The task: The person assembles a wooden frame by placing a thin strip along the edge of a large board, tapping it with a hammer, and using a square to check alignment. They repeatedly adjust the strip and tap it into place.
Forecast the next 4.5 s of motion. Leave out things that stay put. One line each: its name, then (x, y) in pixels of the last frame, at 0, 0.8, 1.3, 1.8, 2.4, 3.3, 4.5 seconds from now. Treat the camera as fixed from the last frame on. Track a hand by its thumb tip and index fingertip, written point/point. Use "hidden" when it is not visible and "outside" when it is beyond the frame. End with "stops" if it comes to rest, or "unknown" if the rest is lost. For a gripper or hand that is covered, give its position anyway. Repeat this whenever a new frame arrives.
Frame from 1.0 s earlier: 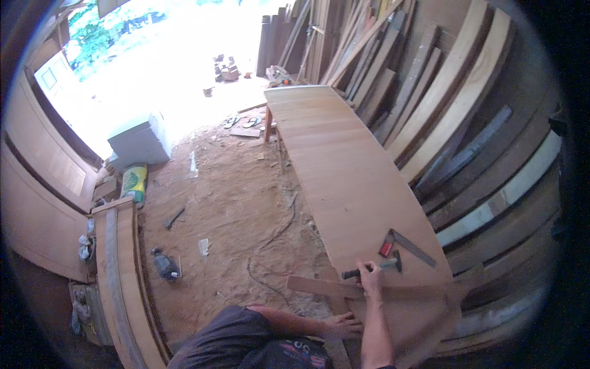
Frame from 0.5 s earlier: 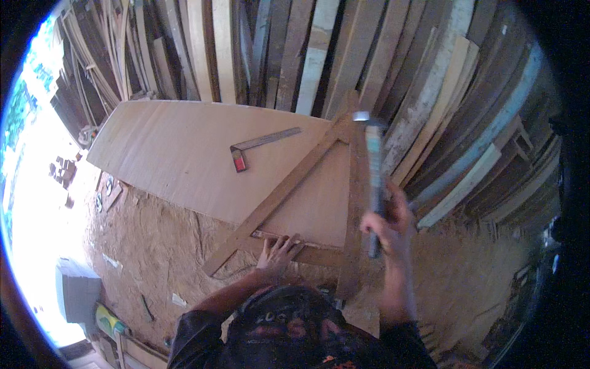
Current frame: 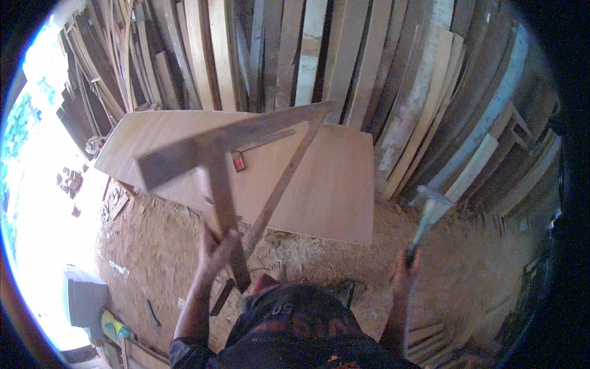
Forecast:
hammer with green handle: (423, 224) (257, 262) (260, 271) (281, 253) (289, 244) (370, 220) (357, 255)
triangular wooden frame: (244, 175) (237, 224) (238, 224) (238, 236) (234, 229) (225, 197) (308, 203)
left hand: (233, 233)/(224, 218) (201, 262)/(216, 264) (203, 262)/(216, 263) (200, 262)/(217, 265) (199, 262)/(216, 266) (194, 250)/(192, 245) (272, 259)/(286, 246)
right hand: (400, 253)/(406, 246) (286, 276)/(275, 260) (292, 280)/(278, 267) (306, 270)/(299, 253) (311, 260)/(306, 244) (358, 247)/(362, 247) (331, 272)/(342, 277)

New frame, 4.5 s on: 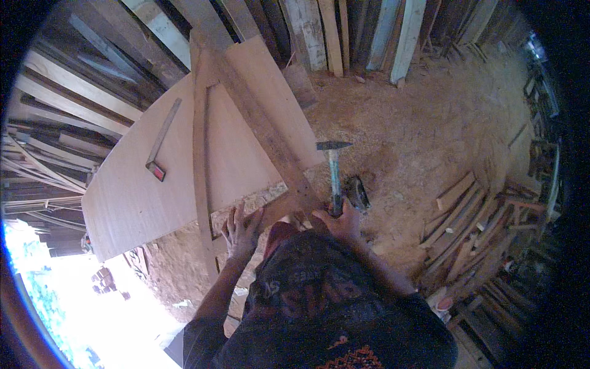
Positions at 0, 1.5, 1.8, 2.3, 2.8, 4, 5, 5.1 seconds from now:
hammer with green handle: (335, 175) (287, 152) (253, 156) (241, 149) (219, 165) stops
triangular wooden frame: (244, 157) (233, 137) (236, 145) (236, 145) (241, 148) (234, 158) stops
metal try square with red handle: (159, 145) (159, 145) (172, 142) (147, 160) (269, 151) (326, 142) (328, 152) (330, 153)
left hand: (258, 228)/(259, 209) (196, 183)/(176, 174) (178, 166)/(158, 163) (151, 187)/(151, 184) (277, 232)/(285, 211) (235, 233)/(214, 205) (234, 235)/(218, 207) (236, 233)/(223, 208)
right hand: (318, 211)/(334, 206) (287, 187)/(298, 183) (256, 186)/(265, 187) (246, 176)/(253, 164) (288, 176)/(287, 170) (332, 143)/(337, 138) (338, 152)/(344, 145) (341, 150)/(345, 144)

